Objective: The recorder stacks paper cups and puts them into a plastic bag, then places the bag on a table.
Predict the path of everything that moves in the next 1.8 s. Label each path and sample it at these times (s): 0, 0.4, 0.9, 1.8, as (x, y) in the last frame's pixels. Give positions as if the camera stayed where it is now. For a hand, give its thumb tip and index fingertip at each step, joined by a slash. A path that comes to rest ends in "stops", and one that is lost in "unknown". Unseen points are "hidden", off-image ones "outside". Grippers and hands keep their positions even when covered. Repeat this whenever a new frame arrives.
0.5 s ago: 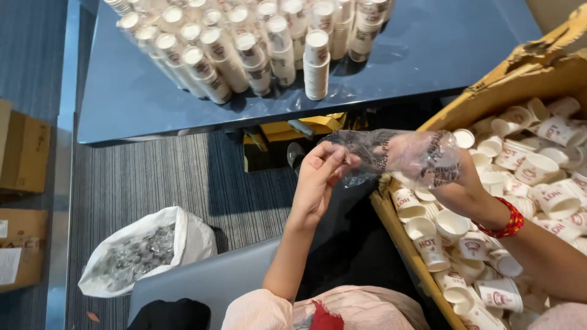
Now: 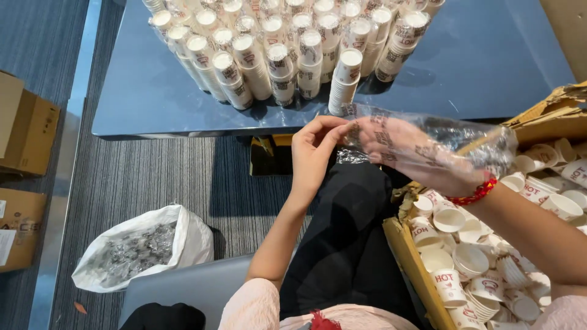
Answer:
clear printed plastic bag: (427, 143) (432, 126) (373, 34) (386, 188)
stack of white paper cups: (345, 83) (345, 83) (345, 83) (384, 176)
left hand: (343, 128)/(346, 126) (353, 101)/(356, 100) (333, 66)/(329, 71) (354, 117)/(355, 117)
right hand: (386, 133)/(363, 128) (377, 102)/(375, 113) (366, 61)/(362, 66) (400, 122)/(401, 118)

